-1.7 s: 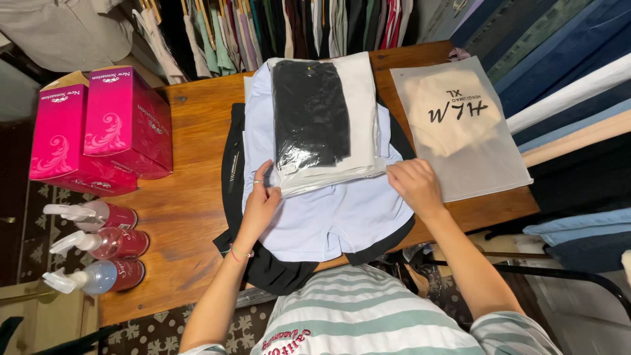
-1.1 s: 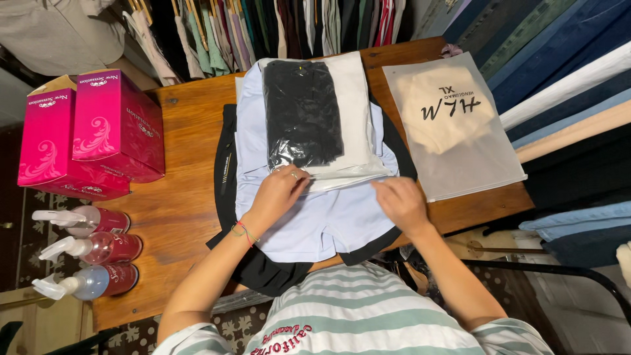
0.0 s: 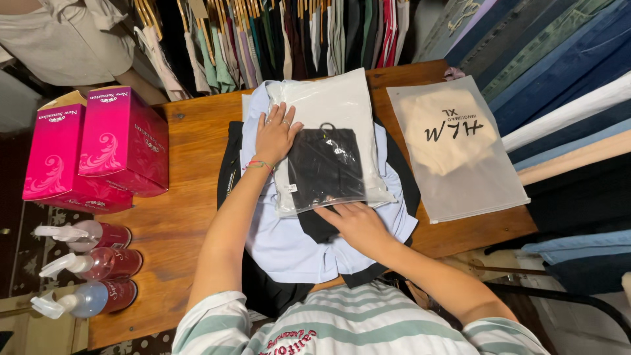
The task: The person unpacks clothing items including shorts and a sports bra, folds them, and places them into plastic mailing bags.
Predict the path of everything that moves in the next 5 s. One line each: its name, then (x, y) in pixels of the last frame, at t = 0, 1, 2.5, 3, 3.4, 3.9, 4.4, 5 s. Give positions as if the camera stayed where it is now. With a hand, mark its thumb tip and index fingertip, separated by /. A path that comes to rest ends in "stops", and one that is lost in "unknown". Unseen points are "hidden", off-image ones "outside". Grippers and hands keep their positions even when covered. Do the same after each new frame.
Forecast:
black drawstring shorts: (326, 182) (330, 189) (336, 229) (327, 216) (366, 260) (336, 212) (340, 208) (340, 208)
clear plastic garment bag: (325, 138) (324, 152) (324, 152) (324, 152) (324, 152) (324, 152) (318, 105) (300, 93)
left hand: (307, 123)/(298, 107) (339, 234)/(342, 193) (359, 225)/(346, 146) (300, 172)/(292, 176) (206, 226)/(204, 224) (247, 134)/(241, 132) (300, 165)/(303, 140) (352, 172)/(346, 136)
right hand: (344, 237)/(320, 212) (390, 170)/(385, 154) (344, 216)/(349, 185) (372, 230)/(376, 222) (501, 171)/(516, 172) (398, 113)/(400, 80) (356, 99)/(360, 86) (329, 107)/(326, 90)

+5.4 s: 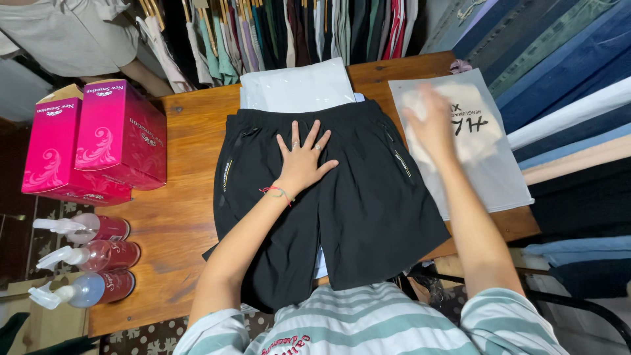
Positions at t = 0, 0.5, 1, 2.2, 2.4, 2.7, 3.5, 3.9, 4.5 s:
frosted HLM zip bag: (463, 141) (453, 143) (473, 113) (328, 136) (328, 138) (326, 140) (326, 139) (322, 139) (327, 135)
beige biker shorts: (461, 126) (449, 128) (464, 96) (324, 116) (324, 116) (324, 116) (324, 116) (326, 120) (330, 132)
left hand: (342, 167)/(334, 134) (300, 169)/(282, 146) (277, 179)/(255, 152) (292, 203)/(290, 226) (293, 203)/(287, 225) (290, 206)/(281, 222) (321, 185)/(317, 191) (323, 119)/(316, 94) (317, 92)/(318, 79)
right hand: (400, 110)/(417, 84) (453, 141)/(486, 132) (478, 103)/(492, 89) (290, 216)/(291, 215) (293, 215)/(294, 210) (380, 194)/(381, 193) (338, 208)/(331, 194) (299, 118)/(286, 109) (318, 147)/(313, 133)

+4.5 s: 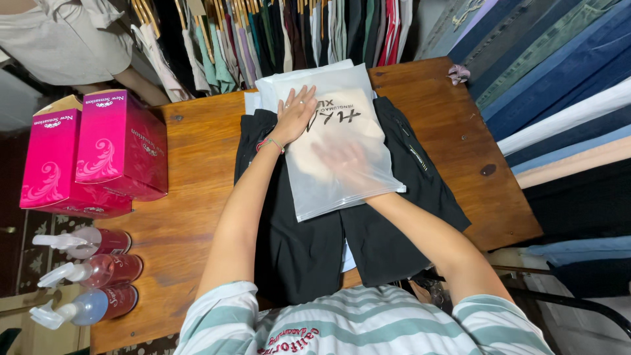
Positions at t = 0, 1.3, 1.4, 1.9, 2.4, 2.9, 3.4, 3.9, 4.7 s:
beige biker shorts: (337, 138) (360, 228) (362, 228) (367, 217) (354, 224) (331, 244) (316, 230) (350, 230) (337, 197)
beige sports bra: hidden (353, 156) (353, 156) (360, 170) (368, 186) (376, 203) (430, 171) (455, 165) (455, 165)
left hand: (322, 98)/(322, 85) (297, 225)/(340, 208) (311, 225)/(343, 213) (288, 159)/(290, 166) (299, 182)/(308, 162) (299, 202)/(288, 175) (288, 183)/(280, 162) (334, 163)/(336, 162) (293, 241)/(270, 197)
right hand: (325, 153)/(319, 139) (405, 195)/(381, 178) (396, 207)/(371, 204) (401, 139)/(391, 150) (388, 156)/(374, 158) (359, 194)/(366, 153) (452, 118)/(462, 109) (335, 226)/(346, 164) (412, 222)/(415, 183)

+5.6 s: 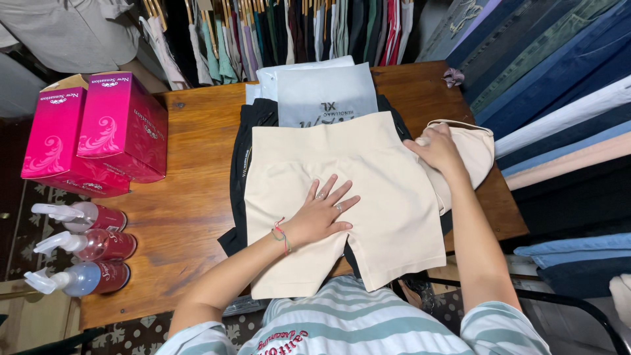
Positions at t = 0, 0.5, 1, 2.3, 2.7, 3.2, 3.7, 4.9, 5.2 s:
beige sports bra: (461, 158) (490, 86) (444, 111) (326, 91) (324, 134) (320, 127) stops
left hand: (354, 232)/(359, 204) (390, 186)/(401, 197) (351, 140)/(355, 125) (285, 106)/(302, 101) (316, 178)/(321, 173) (323, 171)/(315, 137) (319, 206)/(313, 185) (368, 208)/(346, 174) (331, 169)/(330, 130)
right hand: (400, 145)/(420, 140) (527, 68)/(549, 92) (560, 46)/(584, 60) (386, 118)/(369, 107) (359, 162)/(363, 132) (331, 154)/(345, 119) (355, 197)/(358, 177) (382, 207)/(356, 170) (380, 187)/(369, 169)

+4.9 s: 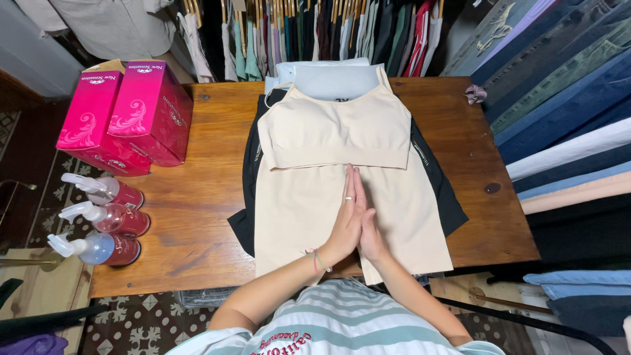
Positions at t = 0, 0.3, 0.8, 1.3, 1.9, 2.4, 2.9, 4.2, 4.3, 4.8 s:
beige biker shorts: (345, 202) (345, 202) (345, 202) (345, 202) (345, 202) (345, 202) (345, 202) (391, 177) (389, 179) (383, 193)
beige sports bra: (335, 131) (336, 127) (334, 108) (350, 164) (339, 186) (343, 181) (361, 203) (445, 203) (440, 200) (470, 178)
left hand: (373, 210)/(355, 175) (341, 170)/(344, 132) (322, 104)/(321, 61) (320, 180)/(318, 136) (337, 194)/(318, 152) (328, 176)/(329, 173) (311, 163)/(316, 160) (371, 197)/(335, 159) (383, 197)/(347, 171) (375, 213)/(375, 204)
right hand: (386, 209)/(365, 173) (387, 192)/(379, 174) (374, 165)/(375, 154) (376, 165)/(391, 146) (369, 171)/(367, 166) (378, 158)/(385, 146) (378, 197)/(380, 172) (483, 196)/(464, 181) (475, 193)/(461, 178) (513, 175)/(503, 155)

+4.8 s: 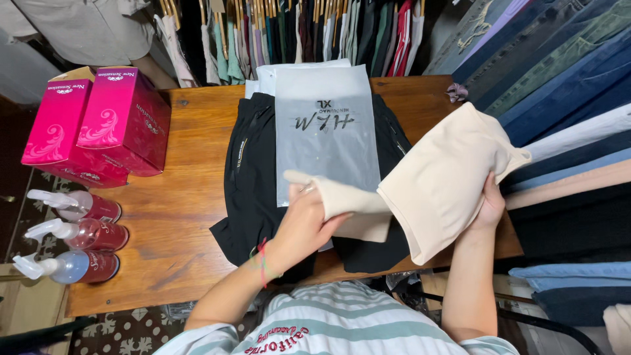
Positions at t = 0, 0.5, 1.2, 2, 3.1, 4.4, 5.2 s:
beige biker shorts: (345, 205) (300, 239) (350, 192) (317, 190) (363, 198) (387, 212) (349, 201)
beige sports bra: (449, 179) (415, 177) (411, 173) stops
left hand: (353, 219)/(354, 210) (290, 235)/(288, 230) (305, 200)/(301, 160) (301, 184)/(302, 170) (336, 169)/(339, 168) (328, 198)/(324, 196) (330, 190)/(342, 186)
right hand: (490, 174)/(481, 155) (422, 149)/(425, 137) (361, 179)/(356, 173) (353, 192)/(356, 201) (377, 191)/(367, 184) (398, 206)/(391, 194) (364, 184)/(350, 183)

